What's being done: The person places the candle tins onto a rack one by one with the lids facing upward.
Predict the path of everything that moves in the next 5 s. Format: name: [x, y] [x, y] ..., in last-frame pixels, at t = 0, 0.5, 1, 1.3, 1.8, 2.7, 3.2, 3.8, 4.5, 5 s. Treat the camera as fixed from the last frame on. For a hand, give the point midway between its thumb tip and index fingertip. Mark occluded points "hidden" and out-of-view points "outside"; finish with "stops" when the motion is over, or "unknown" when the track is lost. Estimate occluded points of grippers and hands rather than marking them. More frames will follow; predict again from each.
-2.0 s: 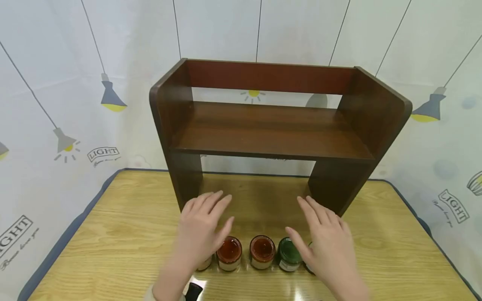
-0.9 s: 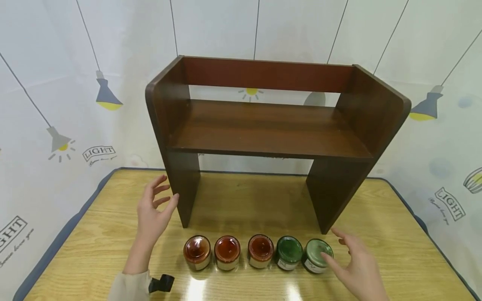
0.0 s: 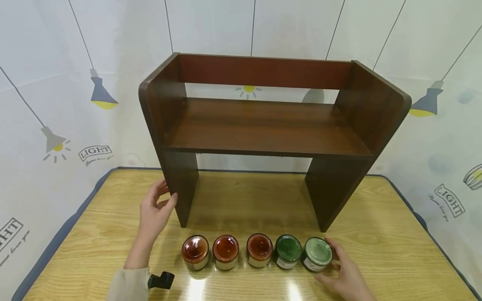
green glass candle jar with black lid: [316, 254] [316, 254] [317, 256] [319, 257] [326, 254] [322, 239] [318, 229] [310, 221] [298, 214] [287, 209]
right hand: [315, 251] [310, 250] [310, 251] [312, 252] [318, 249] [316, 237] [311, 227] [303, 219] [292, 214] [282, 210]

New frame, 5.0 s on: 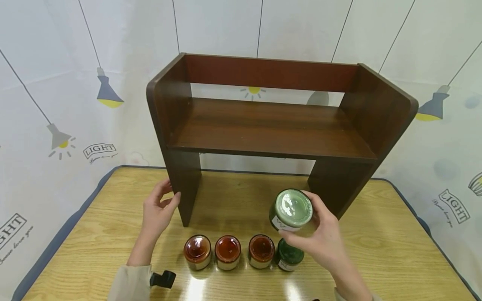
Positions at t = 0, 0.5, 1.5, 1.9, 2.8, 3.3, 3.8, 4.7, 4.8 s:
green glass candle jar with black lid: [291, 211] [280, 207] [255, 197] [247, 192] [234, 170] [235, 157] [229, 155] [224, 132] [220, 128]
right hand: [285, 212] [274, 207] [251, 197] [244, 192] [235, 172] [239, 160] [236, 152] [225, 122] [222, 121]

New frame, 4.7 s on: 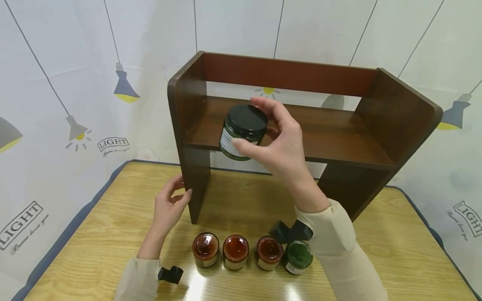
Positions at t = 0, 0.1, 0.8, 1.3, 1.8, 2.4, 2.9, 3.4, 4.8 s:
green glass candle jar with black lid: [243, 132] [240, 128] [225, 116] [220, 114] stops
right hand: [244, 122] [241, 121] [226, 108] [220, 106] [218, 107] [223, 106] [238, 116] [252, 136] [285, 199]

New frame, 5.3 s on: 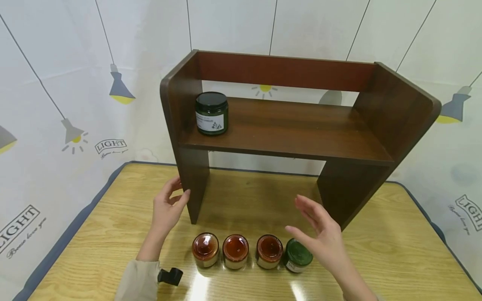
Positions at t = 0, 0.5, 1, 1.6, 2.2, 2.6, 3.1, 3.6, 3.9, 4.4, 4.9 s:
green glass candle jar with black lid: [297, 256] [297, 256] [297, 256] [297, 256] [299, 255] [300, 254] [306, 248] [313, 237] [314, 234] [316, 221] [313, 206]
right hand: [290, 210] [296, 225] [298, 234] [295, 247] [291, 250] [293, 249] [298, 242] [305, 233] [306, 230] [309, 217] [307, 205]

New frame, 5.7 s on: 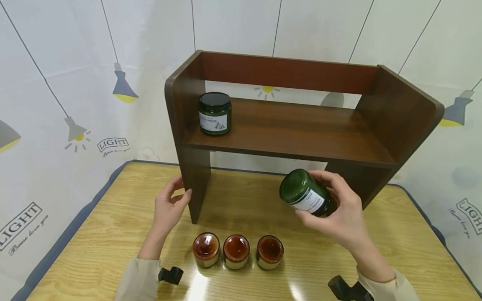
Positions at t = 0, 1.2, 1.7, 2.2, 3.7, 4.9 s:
green glass candle jar with black lid: [306, 194] [306, 186] [303, 173] [302, 156] [263, 117] [253, 115]
right hand: [302, 192] [303, 177] [302, 164] [301, 146] [259, 109] [253, 104]

